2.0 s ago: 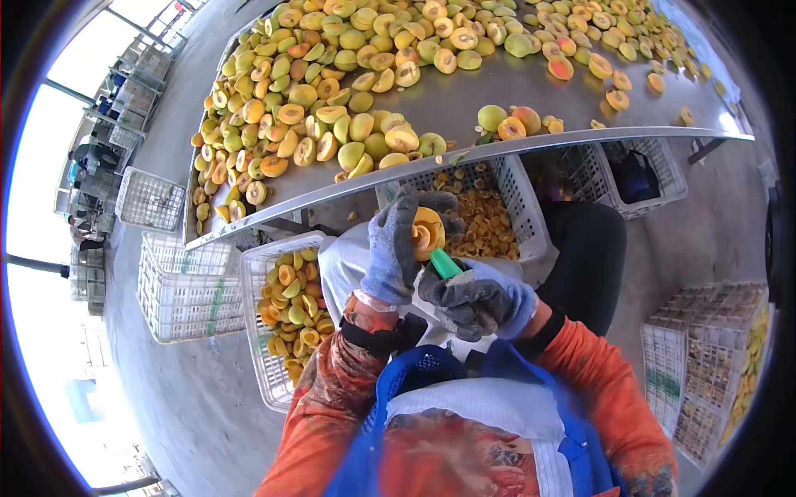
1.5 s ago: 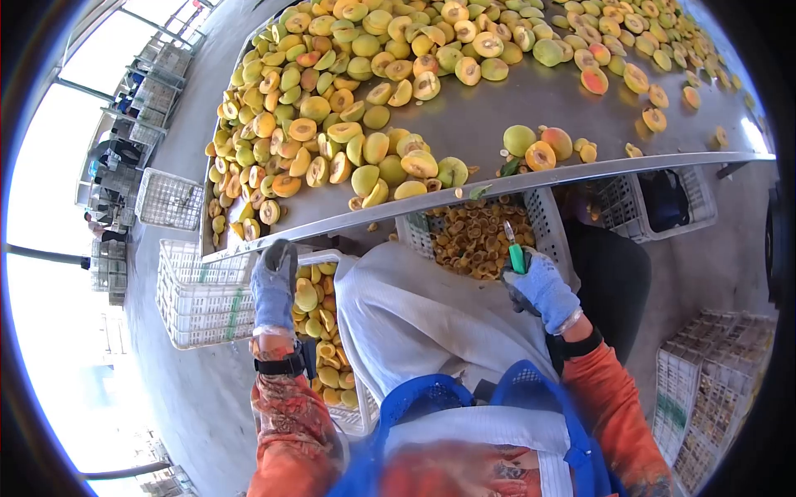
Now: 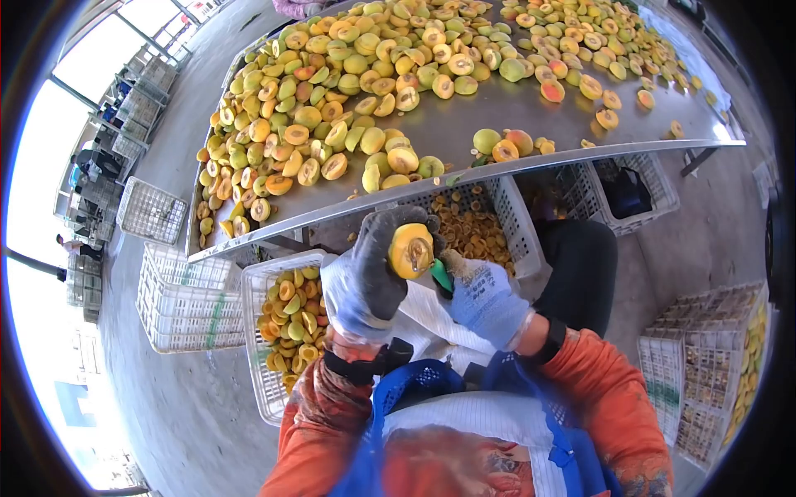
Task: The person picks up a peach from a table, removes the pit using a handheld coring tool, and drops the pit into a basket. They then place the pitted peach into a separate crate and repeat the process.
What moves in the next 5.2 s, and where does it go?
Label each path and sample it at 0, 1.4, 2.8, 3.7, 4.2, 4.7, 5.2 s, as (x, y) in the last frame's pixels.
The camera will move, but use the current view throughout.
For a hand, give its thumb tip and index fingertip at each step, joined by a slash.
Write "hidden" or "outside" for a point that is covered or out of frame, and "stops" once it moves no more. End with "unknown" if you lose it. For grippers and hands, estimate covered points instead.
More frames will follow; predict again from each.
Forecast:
green-handled coring tool: (440, 273) (430, 274) (439, 285) (465, 280) (471, 249) (468, 233) (486, 242)
yellow peach half: (410, 250) (404, 256) (439, 240) (453, 254) (456, 228) (445, 213) hidden
left hand: (407, 233)/(408, 218) (413, 238)/(417, 208) (435, 219)/(441, 206) (458, 219)/(476, 218) (457, 187)/(476, 195) (426, 168)/(450, 177) (296, 263)/(290, 259)
right hand: (437, 290)/(446, 272) (429, 290)/(436, 269) (417, 314)/(419, 311) (466, 310)/(457, 312) (478, 272)/(466, 277) (474, 256)/(455, 259) (481, 257)/(489, 251)

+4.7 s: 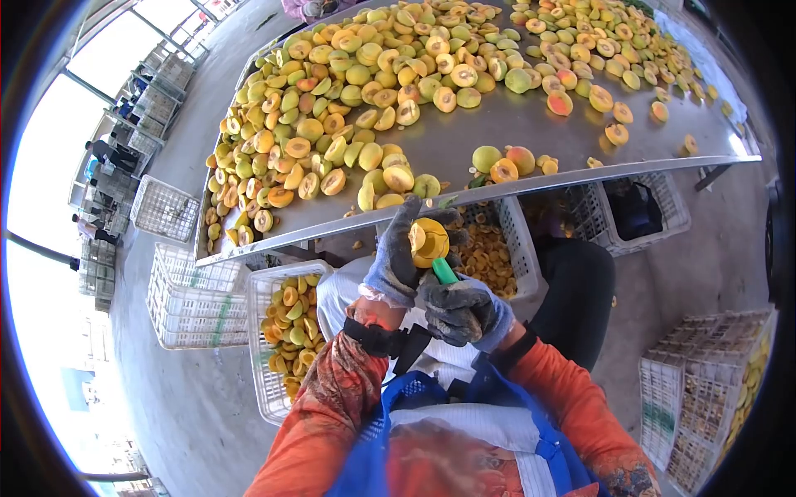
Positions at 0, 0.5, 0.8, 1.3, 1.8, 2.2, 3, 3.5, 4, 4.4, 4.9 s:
green-handled coring tool: (443, 270) (478, 265) (459, 269) (408, 274) (402, 316) (405, 328) (471, 278) (464, 273) (420, 271) (417, 289) (441, 283)
yellow peach half: (366, 198) (366, 198) (369, 186) (374, 253) (374, 299) (395, 300) hidden hidden hidden hidden hidden
orange-yellow peach half: (389, 201) (389, 201) (389, 201) (389, 201) (389, 201) (389, 201) (389, 201) (407, 167) (389, 247) (393, 269) (416, 270)
left hand: (409, 198)/(437, 204) (293, 277)/(287, 272) (381, 193)/(368, 179) (356, 237)/(374, 223) (363, 275)/(368, 262) (390, 268)/(404, 260) (295, 266)/(292, 258) (403, 190)/(388, 176) (366, 214)/(401, 219) (387, 248)/(397, 236) (394, 245)/(416, 237)
right hand: (446, 294)/(429, 294) (471, 282)/(481, 275) (454, 285)/(464, 277) (409, 288)/(420, 273) (396, 333)/(403, 315) (392, 361)/(392, 354) (469, 295)/(481, 281) (458, 285)/(471, 277) (423, 288)/(433, 275) (412, 306)/(422, 288) (436, 296)/(446, 278)

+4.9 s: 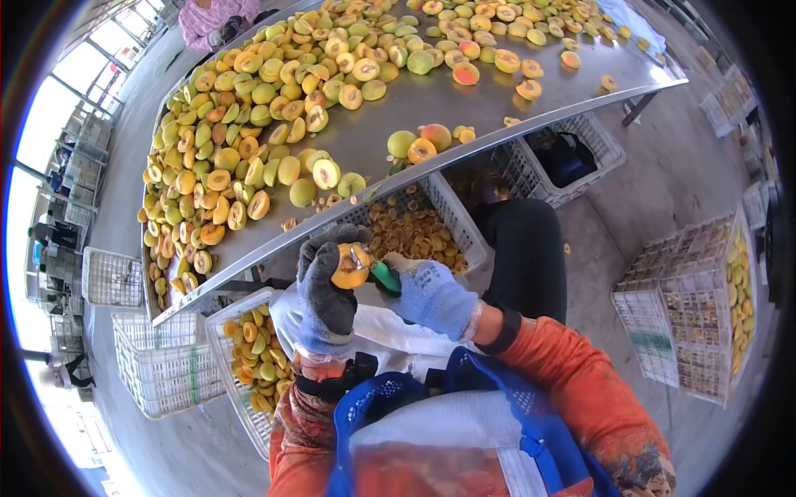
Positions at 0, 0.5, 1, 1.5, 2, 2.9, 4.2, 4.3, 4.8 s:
green-handled coring tool: (383, 275) (378, 283) (370, 302) (373, 300) (376, 288) (411, 253) (367, 305) (366, 315) (374, 303)
pale yellow peach half: (326, 173) (326, 173) (326, 173) (326, 173) (326, 173) (312, 183) (349, 283) (353, 282) (360, 275)
left hand: (323, 247)/(344, 235) (323, 254)/(327, 245) (323, 255)/(329, 253) (351, 237)/(372, 241) (343, 241)/(365, 243) (324, 177)/(310, 169) (313, 273)/(324, 254) (320, 271)/(331, 251) (338, 246)/(354, 244)
right hand: (382, 289)/(387, 268) (376, 297)/(384, 278) (365, 314)/(375, 297) (364, 333)/(363, 328) (378, 318)/(367, 315) (411, 265)/(419, 256) (369, 320)/(373, 302) (354, 330)/(364, 308) (368, 332)/(374, 328)

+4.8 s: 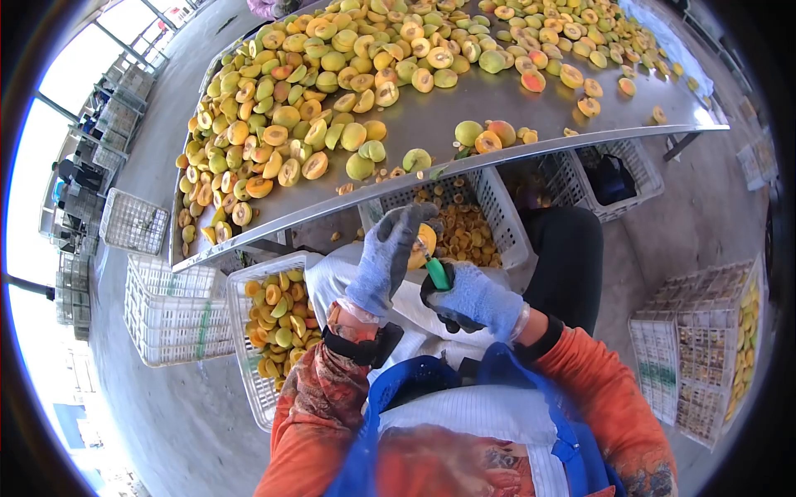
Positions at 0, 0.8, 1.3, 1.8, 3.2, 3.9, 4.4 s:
green-handled coring tool: (437, 272) (444, 271) (443, 249) (461, 237) (436, 224) (424, 264) (419, 284)
pale yellow peach half: (422, 245) (436, 242) (414, 220) hidden hidden hidden hidden
yellow-green peach half: (359, 166) (359, 166) (359, 166) (359, 166) hidden (406, 237) (405, 255)
left hand: (416, 208)/(427, 211) (428, 205)/(448, 213) (386, 189)/(414, 188) (337, 183)/(329, 169) (415, 211)/(413, 202) (407, 215)/(404, 204) (394, 227)/(406, 227)
right hand: (426, 300)/(430, 298) (442, 305)/(432, 306) (448, 281)/(433, 281) (456, 249)/(468, 242) (415, 245)/(428, 227) (424, 281)/(428, 259) (413, 308)/(415, 311)

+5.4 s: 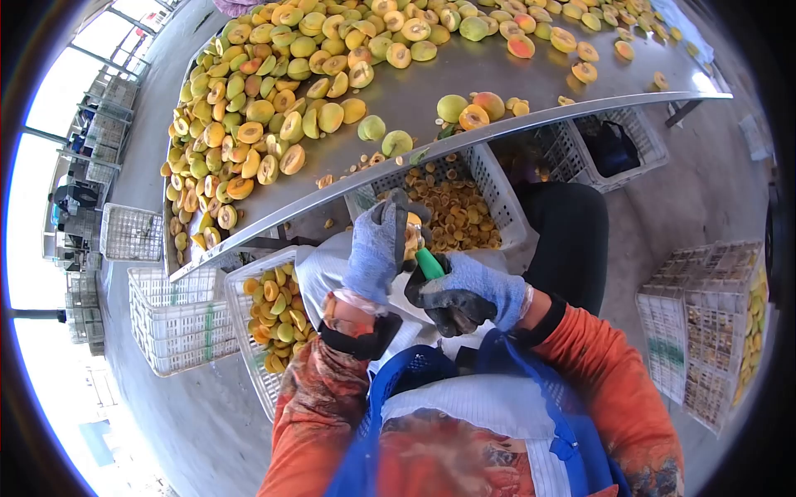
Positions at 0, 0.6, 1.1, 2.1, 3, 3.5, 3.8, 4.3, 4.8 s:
green-handled coring tool: (427, 262) (428, 258) (462, 218) (413, 225) (414, 258) (415, 271) (421, 273) (421, 272) (414, 289)
small green peach half: (372, 128) (372, 128) (372, 128) (381, 195) hidden hidden (392, 255) (395, 260) (380, 273)
left hand: (411, 206)/(422, 215) (418, 187)/(436, 200) (274, 210)/(266, 200) (347, 158)/(390, 158) (362, 184)/(394, 198) (346, 205)/(386, 213) (378, 194)/(413, 219) (377, 205)/(405, 196) (364, 212)/(411, 226)
right hand: (421, 297)/(419, 296) (429, 290)/(417, 293) (461, 231)/(470, 222) (415, 239)/(423, 223) (398, 284)/(401, 264) (395, 297)/(399, 287) (413, 292)/(417, 272) (407, 302)/(409, 287) (405, 321)/(410, 311)

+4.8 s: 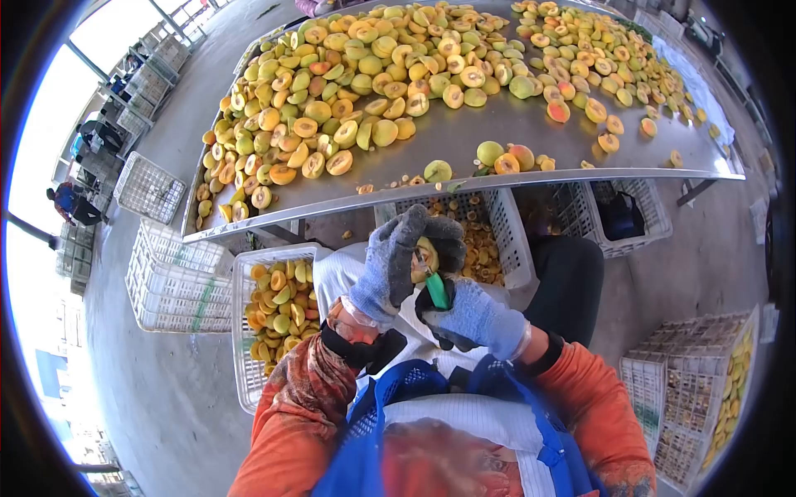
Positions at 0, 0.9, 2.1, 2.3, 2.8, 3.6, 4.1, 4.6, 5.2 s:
green-handled coring tool: (437, 290) (480, 246) (443, 246) (434, 259) (433, 266) (435, 283) (449, 285) (451, 302) (454, 311)
small green peach half: (424, 258) (378, 235) hidden hidden hidden hidden hidden hidden hidden
green-skinned peach half: (437, 171) (437, 171) (420, 213) (422, 226) (422, 229) (426, 254) (430, 268) (434, 281) (436, 293)
left hand: (422, 209)/(452, 231) (358, 198)/(389, 209) (395, 177)/(430, 179) (399, 192)/(427, 190) (396, 199)/(425, 190) (413, 212)/(441, 223) (451, 221)/(456, 237) (466, 259)/(464, 268) (475, 271)/(467, 285)
right hand: (424, 314)/(428, 309) (464, 277)/(456, 273) (435, 259)/(450, 245) (427, 271)/(439, 261) (416, 281)/(428, 262) (422, 301)/(429, 291) (429, 309)/(433, 310) (443, 331)/(438, 328) (453, 336)/(444, 340)

